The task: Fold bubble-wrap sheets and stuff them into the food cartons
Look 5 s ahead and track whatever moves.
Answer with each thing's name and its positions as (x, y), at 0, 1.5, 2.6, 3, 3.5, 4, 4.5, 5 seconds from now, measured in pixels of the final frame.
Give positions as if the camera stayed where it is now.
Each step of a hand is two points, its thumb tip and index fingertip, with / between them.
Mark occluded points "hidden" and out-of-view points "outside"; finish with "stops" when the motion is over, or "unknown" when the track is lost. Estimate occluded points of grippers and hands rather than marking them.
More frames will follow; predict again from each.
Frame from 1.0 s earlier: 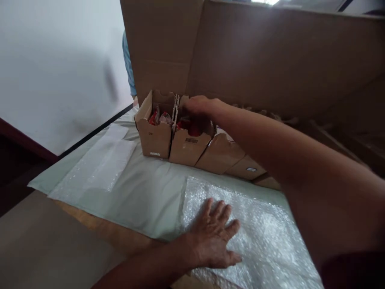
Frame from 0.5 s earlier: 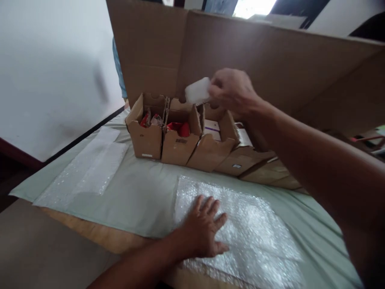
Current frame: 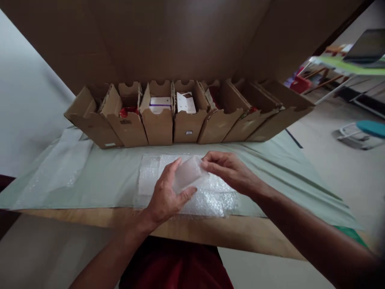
clear bubble-wrap sheet: (189, 174) (178, 176) (214, 197) (195, 177) stops
clear bubble-wrap sheet: hidden hidden hidden hidden hidden hidden (146, 135) (186, 165)
left hand: (191, 186)/(180, 162) (165, 175)/(160, 166) (162, 172)/(162, 172) (159, 177)/(158, 178) (153, 175)/(153, 175) (157, 175)/(156, 176) (142, 172)/(138, 162) (172, 182)/(169, 178)
right hand: (202, 160)/(207, 169) (192, 201)/(188, 171) (199, 160)/(202, 163) (191, 138)/(190, 138) (94, 105)/(92, 107) unknown

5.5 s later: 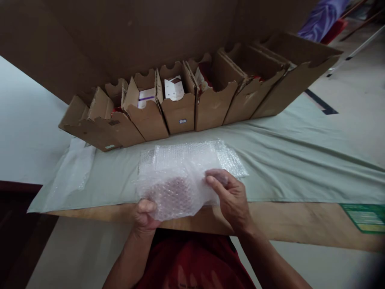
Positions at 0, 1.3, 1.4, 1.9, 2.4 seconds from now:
clear bubble-wrap sheet: (177, 186) (190, 175) (192, 177) (189, 178) (189, 187)
stack of bubble-wrap sheets: (189, 165) (189, 165) (189, 165) (189, 165) (189, 181)
right hand: (207, 176)/(206, 171) (235, 179)/(227, 179) (238, 180)/(229, 181) (236, 201)/(222, 189) (226, 165)/(236, 160)

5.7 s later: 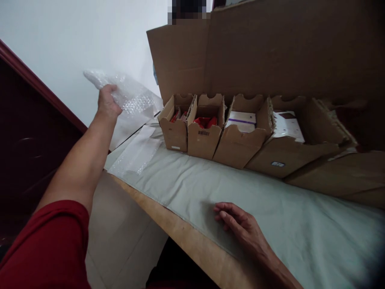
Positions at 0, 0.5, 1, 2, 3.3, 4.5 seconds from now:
stack of bubble-wrap sheets: (125, 98) (129, 126) (132, 148) (137, 149) stops
right hand: (220, 209)/(214, 207) (220, 210)/(214, 208) (220, 210)/(214, 208) (218, 221)/(212, 215) unknown

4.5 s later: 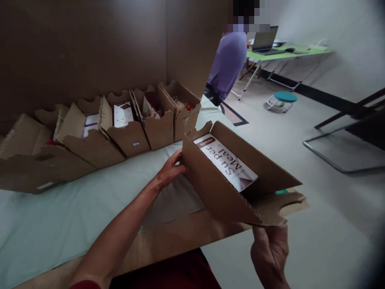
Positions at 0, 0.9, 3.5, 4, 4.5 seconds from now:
clear bubble-wrap sheet: hidden hidden (9, 254) (88, 234) (114, 203)
cardboard bin holding a Super Meal carton: (236, 177) (148, 160) (59, 186) stops
left hand: (187, 170)/(192, 151) (141, 191)/(132, 170) (40, 260)/(42, 260) (67, 287)/(70, 286) (53, 258)/(49, 259)
right hand: (253, 219)/(267, 205) (206, 157)/(198, 142) unknown

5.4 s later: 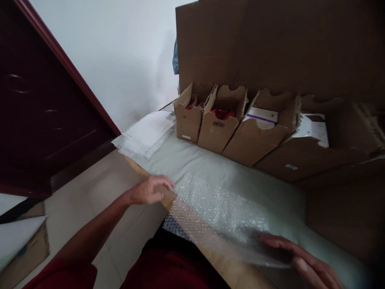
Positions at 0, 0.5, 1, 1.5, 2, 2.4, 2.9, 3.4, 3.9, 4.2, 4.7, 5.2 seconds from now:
clear bubble-wrap sheet: (150, 128) (150, 128) (151, 127) (152, 128) (154, 137) (166, 146) (232, 198) (223, 204) (227, 217) (210, 227) (207, 228) (204, 225)
clear bubble-wrap sheet: (217, 221) (218, 229) (218, 229) (218, 229) (218, 229) (218, 229) (218, 229) (218, 229) (218, 229) (198, 228) (197, 228) (195, 228)
left hand: (159, 192)/(169, 190) (153, 144)/(151, 138) (152, 141)/(150, 141) (146, 139)/(148, 141) (156, 151)/(157, 152) (174, 161)/(175, 161) (210, 228)/(214, 234) (191, 217)/(195, 226) (171, 200)/(172, 204) (157, 207)/(159, 211) (154, 218)/(160, 218) (158, 205)/(153, 198)

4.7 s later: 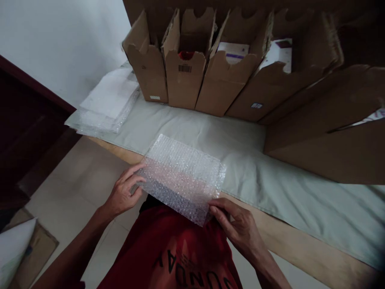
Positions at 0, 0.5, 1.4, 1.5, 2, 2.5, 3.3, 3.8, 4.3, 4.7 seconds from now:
clear bubble-wrap sheet: (182, 177) (181, 176) (206, 166) (206, 165) (202, 166) (202, 168) (203, 162) (203, 158) (205, 157) (206, 157)
clear bubble-wrap sheet: (180, 181) (180, 181) (205, 170) (205, 169) (201, 170) (202, 171) (202, 165) (202, 161) stops
left hand: (139, 185)/(145, 183) (141, 173)/(136, 169) (162, 164)/(163, 156) (165, 163)/(168, 156) (166, 160)/(169, 152) (165, 161)/(171, 152) (188, 193)/(195, 183) (186, 174)/(191, 178) (176, 165)/(177, 167) (173, 159)/(173, 160)
right hand: (214, 205)/(208, 206) (220, 177)/(221, 166) (249, 160)/(245, 155) (243, 161)/(238, 156) (236, 161)/(231, 155) (238, 162)/(232, 157) (227, 187)/(221, 188) (220, 194)/(217, 173) (230, 173)/(227, 179) (231, 170)/(228, 174)

